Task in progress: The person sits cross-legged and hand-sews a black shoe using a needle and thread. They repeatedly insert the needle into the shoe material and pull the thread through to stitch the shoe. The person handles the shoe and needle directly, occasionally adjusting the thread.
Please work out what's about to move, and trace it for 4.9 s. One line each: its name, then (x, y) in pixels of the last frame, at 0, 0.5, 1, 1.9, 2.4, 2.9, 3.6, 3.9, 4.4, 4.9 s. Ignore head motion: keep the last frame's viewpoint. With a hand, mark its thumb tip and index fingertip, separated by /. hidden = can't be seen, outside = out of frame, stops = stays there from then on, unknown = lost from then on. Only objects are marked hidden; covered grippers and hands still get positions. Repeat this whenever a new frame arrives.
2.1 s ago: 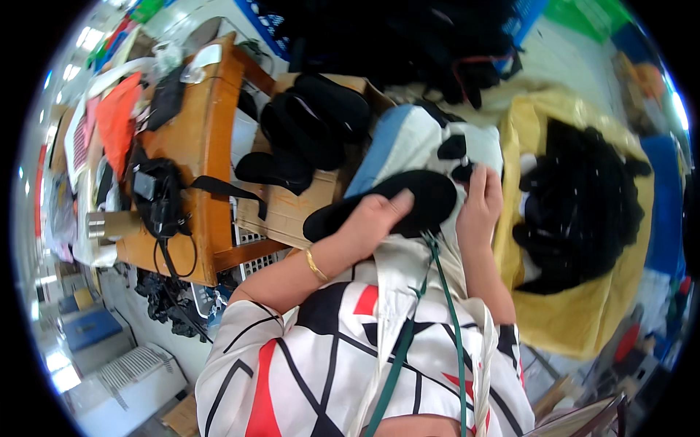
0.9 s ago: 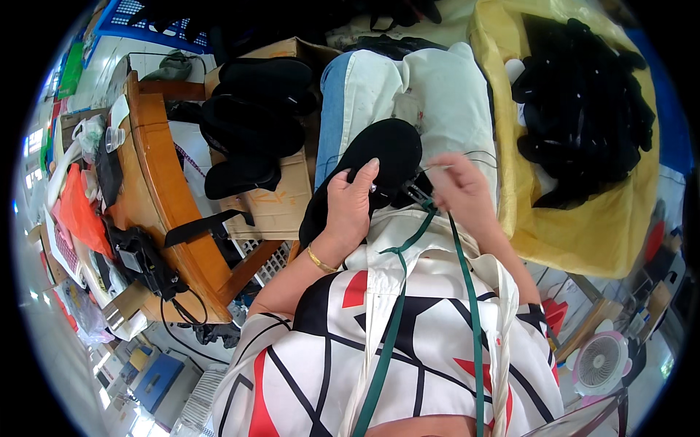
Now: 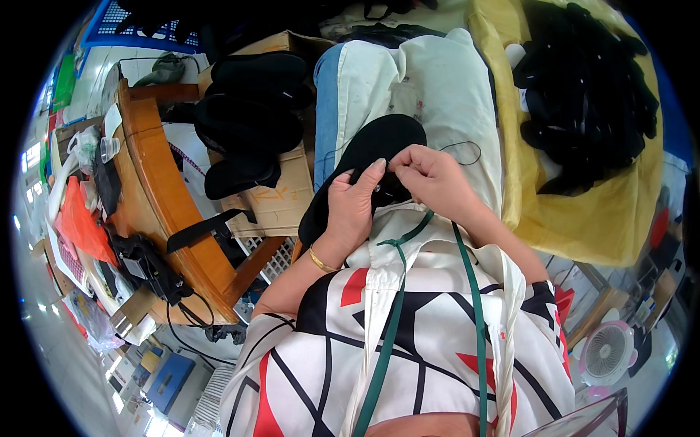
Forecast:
black cloth shoe: (364, 173) (362, 172) (362, 173) (385, 128) (394, 130) (389, 132) (384, 128) (383, 128) (383, 123) (382, 121)
sewing needle with black thread: (389, 164) (388, 162) (383, 148) (592, 136) (582, 154) (559, 148) (413, 165) (413, 164) (419, 170) (424, 169)
left hand: (378, 163)/(385, 161) (373, 157)/(378, 156) (389, 171)/(391, 161) (419, 161)/(403, 129) (405, 169)/(399, 151) (395, 157)/(400, 156) (394, 157)/(400, 155) (394, 158)/(400, 155) (408, 169)/(406, 162) (418, 172)/(416, 168)
right hand: (400, 172)/(395, 171) (398, 173)/(396, 166) (399, 151)/(402, 144) (610, 156)/(608, 157) (592, 158)/(589, 157) (559, 150)/(558, 143) (428, 173)/(422, 166) (427, 173)/(423, 166) (429, 176)/(425, 175) (426, 174)/(425, 163)

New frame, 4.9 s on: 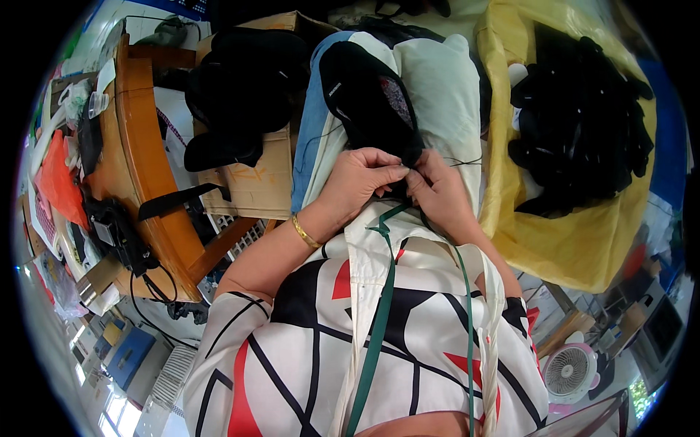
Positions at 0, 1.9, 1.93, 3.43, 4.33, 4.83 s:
black cloth shoe: (374, 114) (375, 123) (375, 123) (383, 125) (382, 127) (393, 132)
sewing needle with black thread: (408, 168) (621, 205) (621, 206) (382, 179) (383, 137) (616, 129)
left hand: (402, 170)/(401, 165) (368, 191)/(377, 182) (367, 190)/(377, 182) (365, 199)/(374, 191) (360, 194)/(371, 185) (371, 188)/(376, 182)
right hand: (409, 173)/(410, 162) (624, 211)/(620, 221) (626, 215)/(621, 226) (394, 181)/(391, 176) (375, 138)/(379, 147) (641, 141)/(638, 138)

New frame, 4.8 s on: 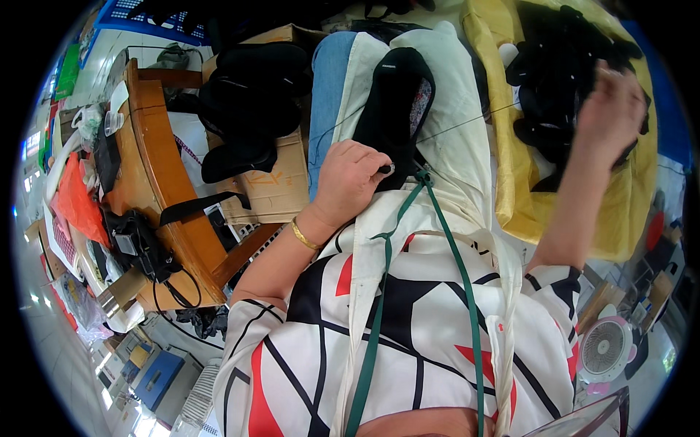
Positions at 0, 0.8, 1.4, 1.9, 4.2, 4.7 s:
black cloth shoe: (394, 116) (392, 112) (390, 113) (390, 113) (389, 117) (326, 91)
sewing needle with black thread: (598, 70) (392, 167) (389, 165) (385, 162) (596, 16) (604, 49)
left hand: (382, 172)/(386, 165) (371, 175)/(378, 168) (373, 174)/(377, 166) (375, 180)/(375, 165) (374, 185)/(347, 173) (268, 85)/(272, 67)
right hand: (624, 75)/(620, 72) (410, 175)/(404, 169) (398, 177)/(403, 172) (392, 165)/(398, 159) unknown

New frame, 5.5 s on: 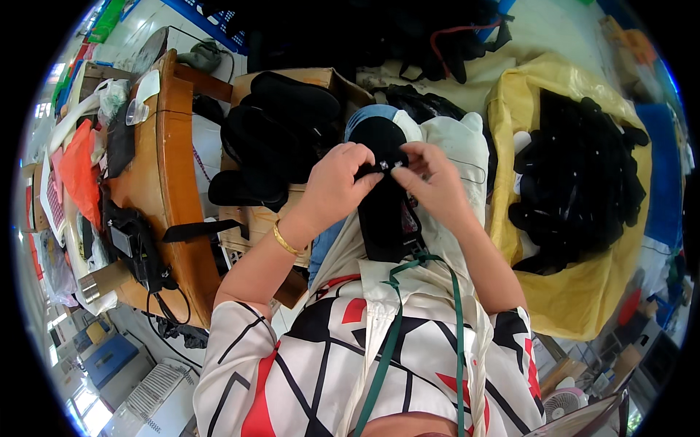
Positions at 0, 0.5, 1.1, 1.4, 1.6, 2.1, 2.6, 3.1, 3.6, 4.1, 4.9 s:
sewing needle with black thread: (407, 155) (396, 156) (431, 150) (437, 180) (447, 195) (532, 227) (484, 232) (385, 169) stops
left hand: (378, 177)/(366, 165) (374, 177)/(371, 166) (378, 154)/(366, 163) (371, 153)/(360, 160) (375, 153)/(363, 158) (380, 165)/(381, 158) (409, 166)/(378, 154) (374, 158)/(365, 166) (374, 158)/(366, 166) (373, 156)/(369, 163) (372, 153)/(370, 160)
right hand: (404, 170)/(407, 152) (389, 183)/(394, 172) (445, 137)/(435, 146) (451, 168)/(445, 195) (461, 184)/(451, 202) (537, 236)/(534, 235) (502, 227)/(499, 222) (391, 185)/(390, 184) (388, 187)/(388, 182) (385, 177)/(389, 172) (389, 175)/(391, 169)

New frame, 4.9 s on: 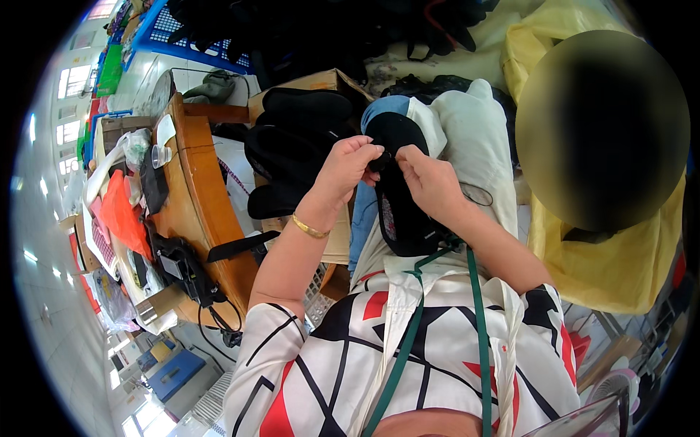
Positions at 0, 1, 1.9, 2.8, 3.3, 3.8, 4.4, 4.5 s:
black cloth shoe: (402, 188) (404, 186) (404, 188) (402, 198) (416, 243) (423, 242) (415, 244) (414, 244)
sewing needle with black thread: (394, 156) (432, 126) (431, 118) (437, 174) (489, 211) (548, 221) (436, 214) (436, 215)
left hand: (381, 146)/(381, 153) (390, 148)/(382, 158) (388, 169)/(386, 148) (406, 162)/(422, 145) (432, 205)/(436, 194) (441, 225)/(436, 224) (432, 212)/(427, 220) (429, 210)/(425, 218)
right hand: (404, 164)/(404, 158) (441, 116)/(440, 126) (432, 124)/(437, 121) (457, 172)/(445, 194) (486, 215)/(489, 213) (544, 227)/(547, 218) (454, 215)/(453, 214) (451, 214)/(451, 213)

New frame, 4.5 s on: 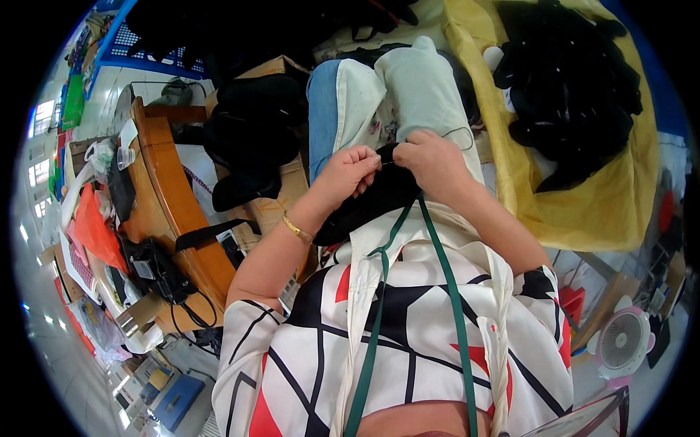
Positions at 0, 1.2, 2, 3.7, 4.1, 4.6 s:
sewing needle with black thread: (388, 163) (544, 131) (443, 148) (556, 128) (584, 123) (596, 94)
left hand: (381, 160)/(379, 169) (390, 159)/(364, 166) (383, 144)/(379, 137) (387, 159)/(383, 159) (394, 157)/(389, 154) (396, 153)/(391, 152)
right hand: (404, 160)/(404, 159) (562, 134)/(559, 139) (456, 155)/(455, 143) (570, 129)/(567, 134) (593, 126)/(590, 123) (616, 99)/(614, 102)

